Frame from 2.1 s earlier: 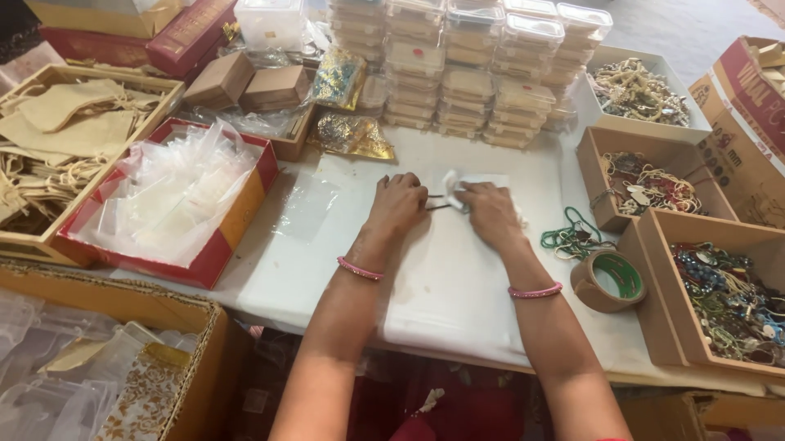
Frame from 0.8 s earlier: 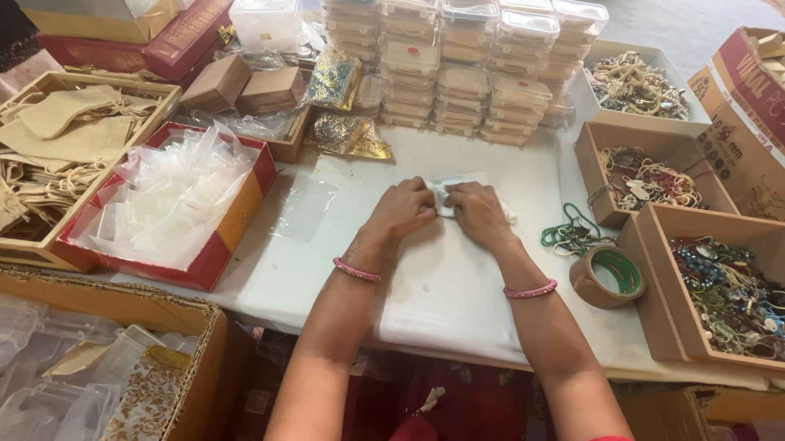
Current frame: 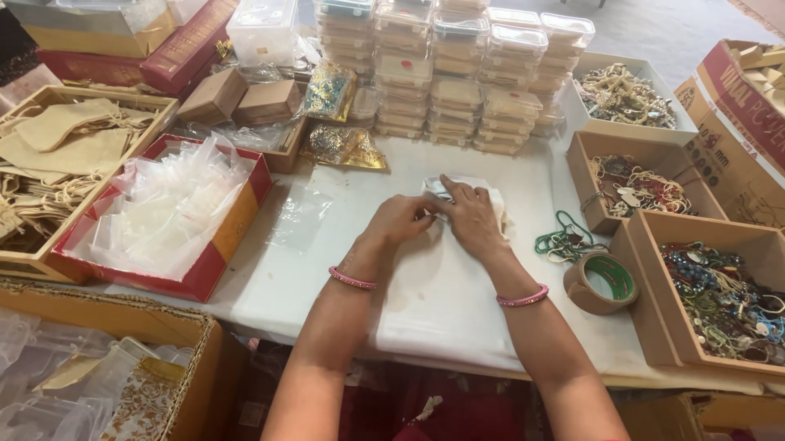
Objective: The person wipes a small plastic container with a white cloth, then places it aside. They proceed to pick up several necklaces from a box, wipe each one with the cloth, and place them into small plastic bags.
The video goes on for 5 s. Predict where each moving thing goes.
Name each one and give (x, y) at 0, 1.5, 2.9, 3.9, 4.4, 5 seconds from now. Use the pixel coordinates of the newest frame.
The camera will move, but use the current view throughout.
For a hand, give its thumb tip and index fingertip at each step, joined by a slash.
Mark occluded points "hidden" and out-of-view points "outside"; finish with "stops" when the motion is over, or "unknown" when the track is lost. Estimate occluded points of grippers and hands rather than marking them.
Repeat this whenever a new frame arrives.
white cloth: (472, 194) (439, 198) (426, 195) (484, 188) (522, 206) (479, 170)
dark brown bead necklace: (429, 213) (426, 217) (473, 200) (431, 203) (421, 204) (433, 201)
left hand: (429, 216)/(431, 208) (421, 208)/(418, 200) (403, 193)/(397, 192) (404, 205)/(405, 202) (410, 203)/(409, 197) (402, 202)/(403, 190)
right hand: (452, 209)/(433, 199) (446, 213)/(436, 205) (445, 213)/(423, 193) (474, 204)/(464, 192) (434, 212)/(426, 187) (496, 178)/(510, 159)

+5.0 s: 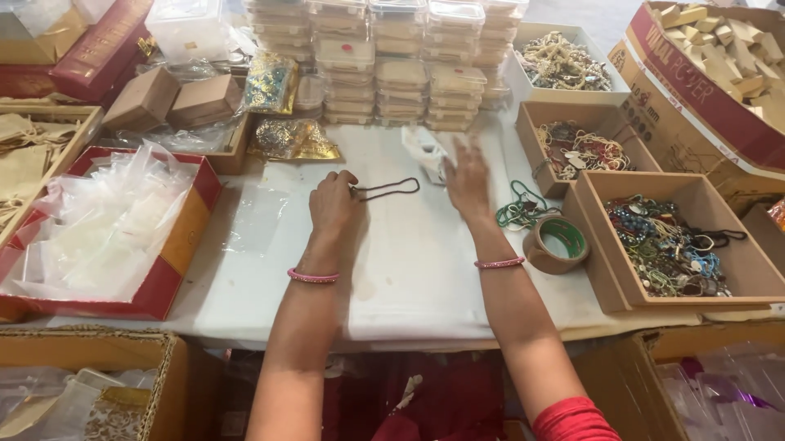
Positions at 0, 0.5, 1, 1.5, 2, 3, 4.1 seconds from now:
white cloth: (427, 152) (418, 164) (402, 165) (441, 169) (474, 170) (389, 163) (427, 191)
dark brown bead necklace: (386, 189) (384, 191) (379, 201) (386, 190) (363, 190) (368, 200) (387, 188)
green bead necklace: (520, 206) (496, 202) (396, 208) (383, 195) (381, 196) (382, 208) (388, 196)
left hand: (355, 193)/(354, 181) (360, 170)/(369, 172) (381, 191)/(372, 179) (368, 189)/(362, 189) (329, 171)/(325, 168) (351, 190)/(344, 180) (375, 192)/(373, 178)
right hand: (445, 157)/(456, 137) (452, 155)/(446, 138) (418, 186)/(415, 179) (477, 191)/(463, 182) (421, 180)/(426, 168) (392, 175)/(395, 176) (430, 183)/(420, 182)

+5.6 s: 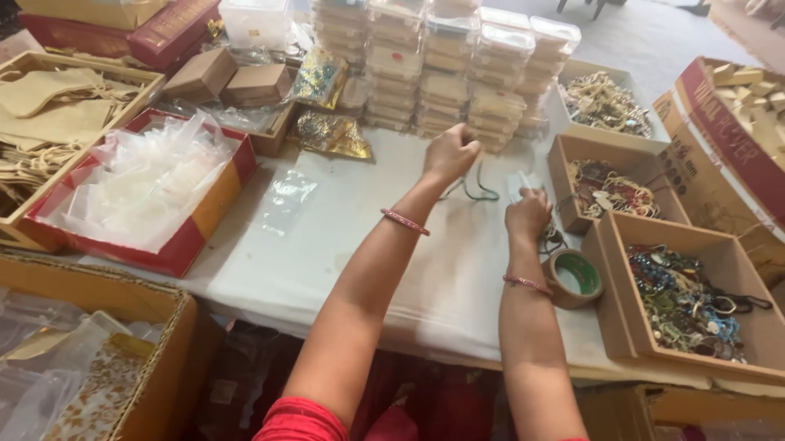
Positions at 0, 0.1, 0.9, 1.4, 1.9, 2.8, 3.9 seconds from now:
white cloth: (520, 187) (539, 181) (485, 190) (436, 186) (408, 185) (472, 186) (409, 179)
dark brown bead necklace: (459, 186) (481, 171) (425, 198) (407, 196) (412, 196) (422, 197) (401, 202)
green bead necklace: (476, 187) (485, 167) (432, 196) (409, 193) (461, 195) (424, 197) (457, 197)
left hand: (477, 144)/(473, 141) (488, 137)/(485, 131) (391, 198)/(392, 193) (388, 197)/(387, 191) (394, 201)/(390, 196) (388, 194)/(383, 190) (391, 201)/(384, 192)
right hand: (522, 201)/(520, 189) (528, 197)/(536, 177) (482, 194)/(480, 193) (452, 203)/(440, 198) (425, 211)/(400, 193) (474, 197)/(470, 199) (410, 210)/(401, 189)

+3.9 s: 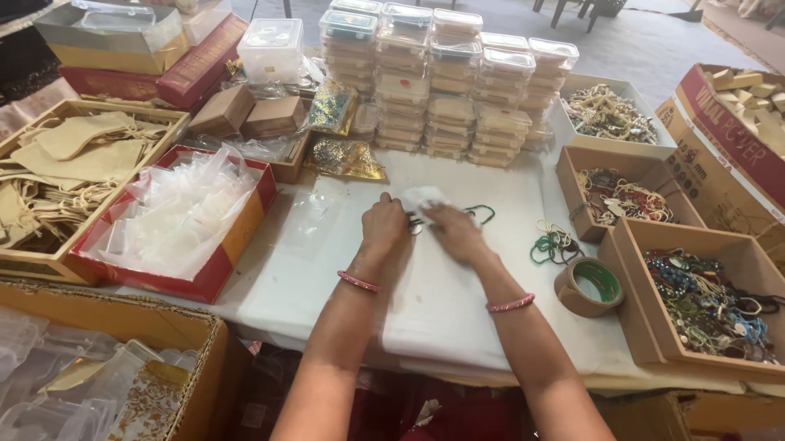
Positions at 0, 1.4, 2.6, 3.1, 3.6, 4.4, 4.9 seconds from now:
white cloth: (424, 200) (538, 212) (527, 197) (530, 206) stops
dark brown bead necklace: (417, 222) (434, 217) (437, 217) (427, 224) (432, 228) (432, 217) (434, 210)
green bead necklace: (472, 214) (435, 215) (445, 213) (434, 202) (440, 233) (435, 209) (434, 204)
left hand: (407, 221)/(400, 213) (403, 213)/(397, 205) (397, 218)/(397, 215) (408, 180)/(420, 186) (434, 204)/(433, 220) (432, 211)/(435, 214) (435, 202)/(440, 203)
right hand: (427, 230)/(417, 210) (464, 223)/(463, 221) (514, 210)/(510, 190) (439, 208)/(448, 202) (448, 211)/(455, 205) (443, 207)/(449, 205) (442, 207)/(451, 204)

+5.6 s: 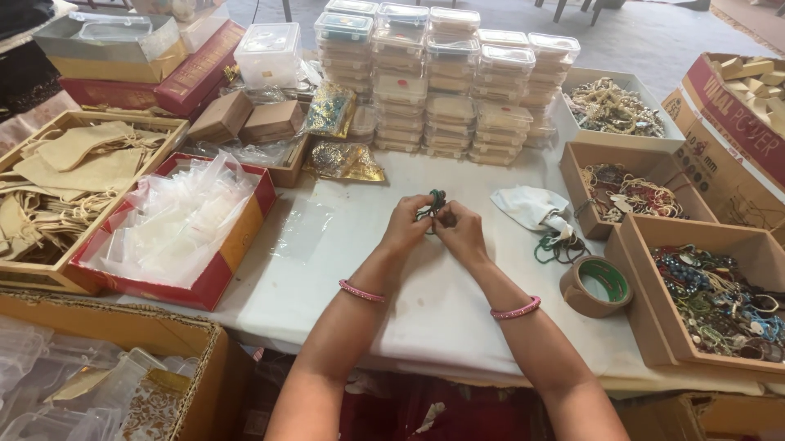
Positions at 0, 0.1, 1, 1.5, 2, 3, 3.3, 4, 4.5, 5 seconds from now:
white cloth: (531, 207) (531, 207) (531, 207) (518, 200) (418, 204) (450, 183) (417, 196) (428, 203) (525, 208) (525, 208)
dark brown bead necklace: (435, 213) (434, 212) (430, 219) (411, 211) (419, 213) (435, 218) (433, 220) (428, 223) (416, 208) (415, 208)
green bead necklace: (435, 201) (435, 201) (423, 211) (410, 206) (418, 207) (437, 209) (434, 213) (428, 221) (416, 203) (409, 199)
left hand: (428, 217)/(434, 198) (429, 218)/(434, 196) (426, 217)/(423, 217) (414, 200)/(414, 204) (438, 215)/(444, 208) (420, 195)/(449, 199) (374, 183)/(423, 179) (432, 233)/(434, 220) (422, 210)/(418, 203) (412, 195)/(410, 197)
right hand: (435, 220)/(439, 216) (436, 218)/(439, 213) (438, 212)/(444, 209) (521, 208)/(513, 198) (431, 213)/(428, 192) (458, 197)/(465, 179) (417, 229)/(412, 199) (440, 210)/(431, 206) (461, 213)/(472, 178) (428, 219)/(431, 212)

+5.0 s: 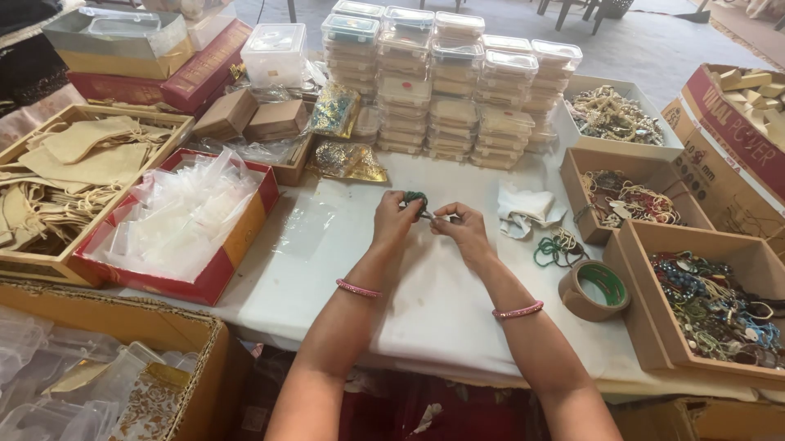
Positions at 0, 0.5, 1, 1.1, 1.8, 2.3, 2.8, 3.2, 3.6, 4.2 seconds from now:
dark brown bead necklace: (422, 209) (430, 232) (438, 221) (439, 216) (442, 222) stops
green bead necklace: (416, 200) (428, 225) (433, 211) (437, 210) (439, 218) stops
small clear plastic bag: hidden hidden hidden hidden hidden hidden (336, 149) (441, 199) (395, 171) hidden
left hand: (419, 196)/(417, 198) (425, 219)/(430, 220) (436, 210)/(431, 211) (438, 215)/(431, 209) (450, 237)/(443, 230) (283, 165)/(275, 157) (324, 152)/(330, 146) (433, 196)/(433, 184) (395, 180)/(394, 173) (302, 177)/(269, 140)
right hand: (435, 220)/(437, 213) (436, 224)/(439, 209) (452, 205)/(432, 212) (460, 206)/(440, 210) (456, 214)/(448, 212) (452, 214)/(444, 210) stops

